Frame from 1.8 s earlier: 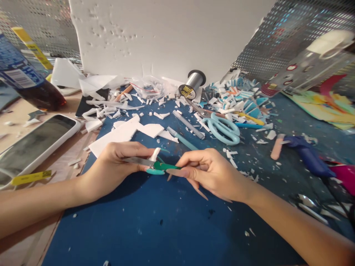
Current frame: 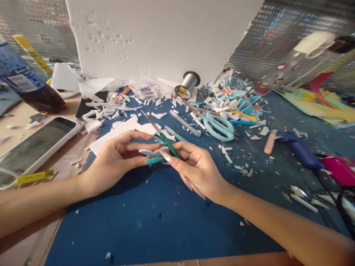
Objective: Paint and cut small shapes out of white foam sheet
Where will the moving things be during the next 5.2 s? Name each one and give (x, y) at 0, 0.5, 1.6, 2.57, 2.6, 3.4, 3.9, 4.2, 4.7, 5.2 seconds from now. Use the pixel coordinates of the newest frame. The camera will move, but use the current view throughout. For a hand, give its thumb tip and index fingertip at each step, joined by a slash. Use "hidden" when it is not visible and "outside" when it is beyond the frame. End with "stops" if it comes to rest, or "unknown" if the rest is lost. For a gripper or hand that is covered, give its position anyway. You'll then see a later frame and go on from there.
green craft knife: (168, 144) (163, 148) (161, 155) (159, 157) (159, 157) (160, 154) (158, 159) (158, 160) (179, 146) (161, 160)
small white foam shape: (151, 153) (153, 158) (147, 151) (146, 152) (146, 152) (146, 151) (146, 153) (146, 155) (151, 155) (155, 174)
left hand: (154, 157)/(152, 140) (154, 164)/(152, 140) (152, 153)/(149, 136) (149, 156)/(148, 141) (149, 157)/(148, 141) (150, 154)/(147, 140) (149, 156)/(148, 141) (148, 158)/(147, 143) (154, 159)/(150, 143) (151, 166)/(151, 166)
right hand: (164, 155)/(164, 157) (161, 160)/(160, 161) (172, 155)/(173, 167) (168, 159)/(171, 173) (168, 159)/(170, 173) (170, 155)/(170, 166) (166, 160)/(166, 170) (166, 160)/(166, 175) (167, 165)/(178, 168) (146, 178)/(162, 184)

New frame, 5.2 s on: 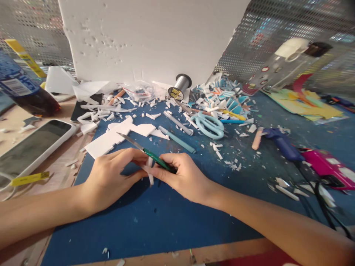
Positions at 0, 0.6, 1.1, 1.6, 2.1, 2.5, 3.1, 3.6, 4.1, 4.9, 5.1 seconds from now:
green craft knife: (154, 157) (168, 148) (174, 143) (191, 124) (182, 126) (203, 135) (196, 138) (181, 151) (185, 130) (185, 132) (185, 133)
small white foam shape: (149, 170) (149, 156) hidden hidden hidden hidden (121, 134) stops
notched white foam sheet: (111, 140) (111, 140) (111, 140) (123, 130) (122, 135) (129, 171) (144, 179) (145, 182) (154, 190) (154, 167) (155, 169)
teal marker pen: (180, 142) (180, 142) (180, 142) (180, 142) (180, 142) (180, 142) (180, 142) (180, 142) (180, 142) (193, 147) (190, 219)
translucent marker cap: (163, 130) (163, 130) (163, 130) (163, 130) (163, 130) (163, 130) (163, 130) (163, 130) (163, 130) (177, 137) (145, 185)
left hand: (146, 163)/(145, 163) (146, 158)/(147, 148) (133, 124)/(124, 99) (133, 139)/(117, 108) (125, 140)/(127, 121) (145, 160)/(134, 135) (143, 193)/(142, 147) (148, 212)/(150, 162) (150, 244)/(163, 172) (146, 188)/(145, 138) (137, 209)/(153, 170)
right hand: (140, 173)/(156, 180) (153, 159)/(164, 181) (160, 151)/(166, 172) (181, 126)/(189, 144) (178, 130)/(197, 146) (194, 137)/(188, 161) (186, 149)/(176, 143) (181, 165)/(173, 144) (190, 133)/(186, 127) (182, 139)/(167, 137) (201, 261)/(157, 201)

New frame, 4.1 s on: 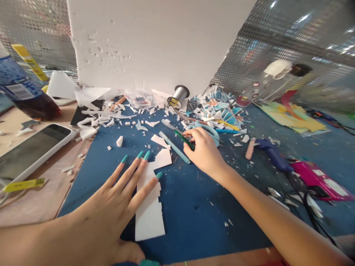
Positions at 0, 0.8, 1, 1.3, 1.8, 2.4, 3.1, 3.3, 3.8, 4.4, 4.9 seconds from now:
notched white foam sheet: (150, 198) (151, 175) stops
teal marker pen: (176, 149) (190, 157) (187, 230) (181, 211) (176, 219) (187, 149) (191, 148) (181, 147) (174, 151) (175, 152) (174, 154)
translucent marker cap: (163, 135) (175, 146) (143, 194) (140, 188) (136, 180) (133, 173) (119, 152) stops
left hand: (144, 256)/(161, 181) (144, 197)/(145, 148) (135, 218)/(151, 178) (143, 211)/(146, 199) (131, 210)/(126, 209) (126, 171)/(137, 171) (143, 227)/(159, 181) (138, 221)/(162, 183) (139, 219)/(164, 183) (139, 217)/(163, 181) (138, 220)/(162, 184)
right hand: (186, 141)/(183, 136) (180, 148)/(165, 145) outside/(155, 210) (166, 235)/(177, 232) (195, 229)/(197, 234) (179, 135)/(169, 142) (173, 131)/(177, 149) (154, 141)/(168, 153) (148, 144)/(167, 160) (151, 146)/(169, 159) (149, 149)/(169, 160)

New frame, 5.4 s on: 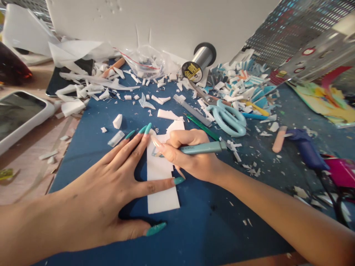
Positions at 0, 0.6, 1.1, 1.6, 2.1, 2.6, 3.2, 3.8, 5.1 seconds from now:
teal marker pen: (195, 149) (200, 140) (197, 142) (202, 143) (208, 144) (208, 144) (198, 142) (196, 151) (197, 142)
right hand: (157, 145)/(187, 161) (164, 134)/(191, 154) (164, 135)/(190, 151) (168, 136)/(195, 154) (174, 140)/(202, 153) (172, 137)/(201, 155) (161, 134)/(187, 152) (157, 153)/(189, 163) (163, 133)/(188, 152)

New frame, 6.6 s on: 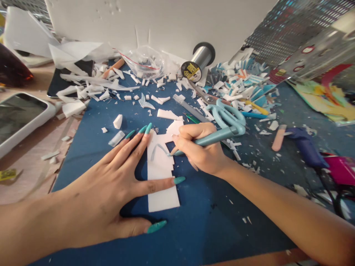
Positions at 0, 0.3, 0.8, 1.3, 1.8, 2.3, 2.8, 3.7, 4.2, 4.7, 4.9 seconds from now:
teal marker pen: (205, 141) (200, 142) (192, 149) (198, 148) (207, 145) (199, 143) (198, 146) (202, 147) (200, 146) stops
right hand: (172, 138)/(199, 153) (162, 138)/(194, 152) (155, 157)/(183, 162) (164, 149)/(192, 161) (172, 142)/(198, 162) (163, 142)/(189, 154) (160, 143)/(188, 157) (165, 146)/(195, 156) (166, 141)/(193, 155) (164, 140)/(190, 153) (165, 138)/(190, 153)

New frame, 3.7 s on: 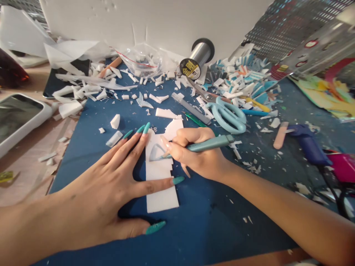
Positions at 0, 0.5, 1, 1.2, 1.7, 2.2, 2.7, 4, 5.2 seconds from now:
teal marker pen: (201, 146) (199, 145) (197, 143) (196, 144) (201, 147) (202, 145) (203, 143) (216, 134) (188, 172)
translucent marker cap: (114, 139) (114, 139) (114, 139) (114, 139) (114, 139) (114, 139) (114, 139) (114, 139) (127, 159)
left hand: (145, 215)/(176, 181) (144, 217)/(175, 182) (144, 214)/(176, 182) (144, 216)/(176, 182) (144, 214)/(175, 182) (146, 215)/(174, 180) (146, 213)/(176, 179) (150, 220)/(173, 180) (124, 160)/(132, 155)
right hand: (163, 146)/(194, 156) (164, 140)/(192, 154) (162, 139)/(188, 153) (162, 138)/(188, 153) (163, 144)/(196, 158) (166, 138)/(195, 155) (167, 141)/(196, 158) (182, 117)/(198, 137) (197, 151)/(172, 169)

